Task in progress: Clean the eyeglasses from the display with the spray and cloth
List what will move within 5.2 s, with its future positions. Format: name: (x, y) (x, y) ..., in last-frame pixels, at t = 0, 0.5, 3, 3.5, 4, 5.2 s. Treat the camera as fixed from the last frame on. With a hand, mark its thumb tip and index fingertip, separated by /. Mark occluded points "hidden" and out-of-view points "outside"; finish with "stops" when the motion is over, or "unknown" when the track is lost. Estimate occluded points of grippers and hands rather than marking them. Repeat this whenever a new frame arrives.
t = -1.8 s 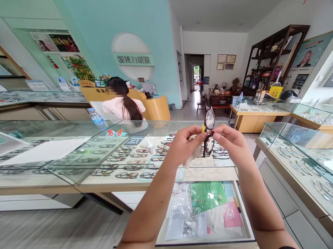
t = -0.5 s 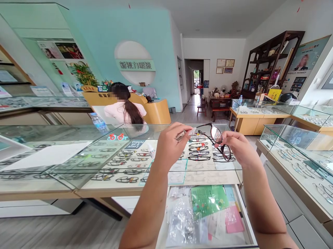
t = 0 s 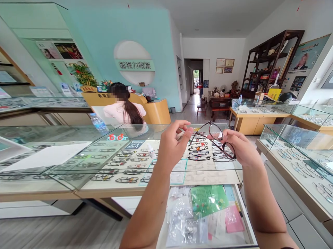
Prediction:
dark round-framed eyeglasses: (221, 141) (226, 136) (239, 127) (223, 132) (203, 141) (212, 133)
small white spray bottle: (151, 151) (151, 151) (147, 134) (164, 135) (180, 140) hidden
beige cleaning cloth: (180, 136) hidden (156, 145) (180, 154) hidden hidden
left hand: (192, 127)/(190, 127) (210, 146)/(216, 139) (155, 123)/(155, 124) (167, 122)/(169, 139) (180, 124)/(185, 149) (208, 141)/(188, 156)
right hand: (221, 138)/(225, 142) (226, 132)/(230, 139) (242, 123)/(239, 129) (225, 129)/(225, 135) (201, 140)/(204, 145) (213, 130)/(214, 137)

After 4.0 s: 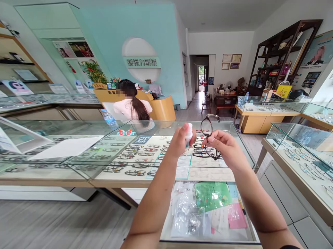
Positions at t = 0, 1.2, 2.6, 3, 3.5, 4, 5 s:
dark round-framed eyeglasses: (209, 138) (218, 131) (221, 129) (222, 129) (222, 130) (227, 133) (229, 128)
small white spray bottle: (188, 135) hidden (161, 142) stops
beige cleaning cloth: hidden hidden hidden hidden (180, 134) (203, 140) (214, 141)
left hand: (186, 120)/(190, 145) (214, 138)/(194, 153) (167, 142)/(162, 141) (155, 129)/(143, 132) (180, 125)/(173, 112) (207, 126)/(198, 126) (220, 153)/(209, 135)
right hand: (207, 136)/(210, 142) (220, 127)/(220, 135) (222, 127)/(222, 131) (224, 126)/(224, 133) (224, 127)/(224, 132) (229, 129)/(227, 136) (231, 124)/(227, 129)

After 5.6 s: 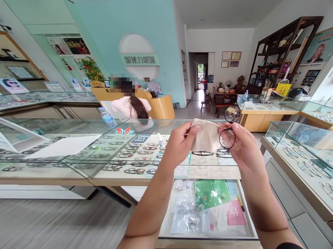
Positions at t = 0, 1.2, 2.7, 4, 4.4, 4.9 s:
dark round-framed eyeglasses: (229, 126) (225, 128) (221, 130) (224, 128) (220, 130) (220, 129)
beige cleaning cloth: (206, 136) (204, 142) (214, 150) (218, 143) (217, 147) (219, 147)
left hand: (200, 124)/(196, 137) (209, 130)/(193, 142) (231, 150)/(212, 148) (231, 146)/(219, 145) (227, 140)/(216, 145) (220, 134)/(215, 147)
right hand: (233, 121)/(229, 127) (228, 123)/(225, 127) (223, 128)/(222, 135) (226, 125)/(222, 132) (220, 128)/(218, 135) (223, 128)/(219, 131)

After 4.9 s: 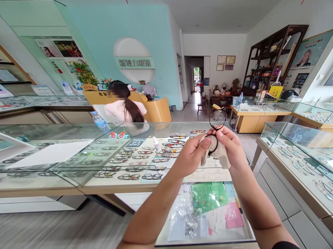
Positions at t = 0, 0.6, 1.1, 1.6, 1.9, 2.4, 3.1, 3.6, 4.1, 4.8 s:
dark round-framed eyeglasses: (215, 131) (213, 132) (215, 130) (205, 143) (203, 148) (205, 146) (205, 146) (198, 142) (199, 148) (201, 146)
beige cleaning cloth: (214, 149) (210, 151) (215, 150) (194, 142) (192, 142) (194, 141) (195, 140) (192, 135) (190, 146) (190, 143)
left hand: (214, 136)/(210, 150) (212, 135)/(214, 138) (207, 133)/(205, 148) (193, 125)/(195, 138) (195, 126)/(189, 141) (205, 138)/(196, 138) (208, 143)/(202, 141) (204, 136)/(196, 138) (208, 147)/(196, 142) (193, 134)/(188, 144)
right hand: (217, 130)/(214, 134) (213, 132)/(211, 135) (217, 127)/(214, 133) (205, 140)/(209, 147) (198, 145)/(205, 152) (203, 141)/(207, 149) (203, 141)/(208, 150) (198, 142)/(200, 148) (197, 150)/(201, 155) (201, 145)/(203, 150)

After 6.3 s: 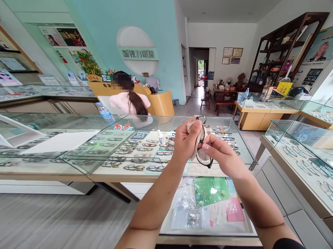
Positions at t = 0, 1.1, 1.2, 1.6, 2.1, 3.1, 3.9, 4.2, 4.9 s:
dark round-framed eyeglasses: (202, 145) (221, 138) (222, 141) (213, 123) (215, 123) (218, 121) stops
beige cleaning cloth: (196, 138) (189, 136) (190, 136) (179, 132) (184, 135) (182, 136) stops
left hand: (202, 119)/(197, 135) (215, 145)/(202, 115) (216, 146)/(206, 118) (208, 131)/(186, 112) (210, 130)/(188, 119) (208, 132)/(191, 120) (208, 131)/(196, 119) (208, 129)/(197, 117) (208, 130)/(194, 119)
right hand: (201, 142)/(205, 149) (222, 135)/(224, 142) (222, 137)/(225, 144) (229, 140)/(233, 122) (230, 135)/(240, 121) (236, 128)/(244, 119) (236, 130)/(252, 122) (236, 131)/(253, 122) (234, 129)/(243, 122)

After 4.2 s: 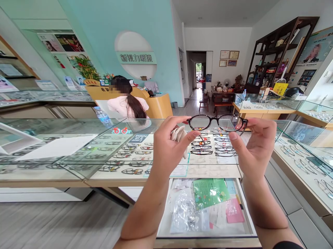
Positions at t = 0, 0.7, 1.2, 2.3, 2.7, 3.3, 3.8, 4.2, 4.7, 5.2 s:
dark round-framed eyeglasses: (215, 122) (213, 122) (212, 121) (209, 121) (211, 119) (207, 121) (207, 122) (207, 121) (207, 120) (205, 119)
left hand: (203, 131)/(192, 119) (203, 131)/(189, 121) (200, 128)/(188, 118) (201, 132)/(185, 119) (197, 127)/(185, 110) (202, 126)/(186, 109) (202, 126)/(182, 107) (201, 130)/(175, 113) (202, 129)/(176, 115) (196, 127)/(173, 109)
right hand: (230, 131)/(245, 123) (229, 130)/(236, 123) (227, 130)/(238, 122) (225, 128)/(230, 120) (226, 132)/(242, 119) (222, 135)/(237, 125) (222, 135)/(238, 126) (226, 134)/(235, 118) (225, 132)/(231, 115) (230, 132)/(234, 116)

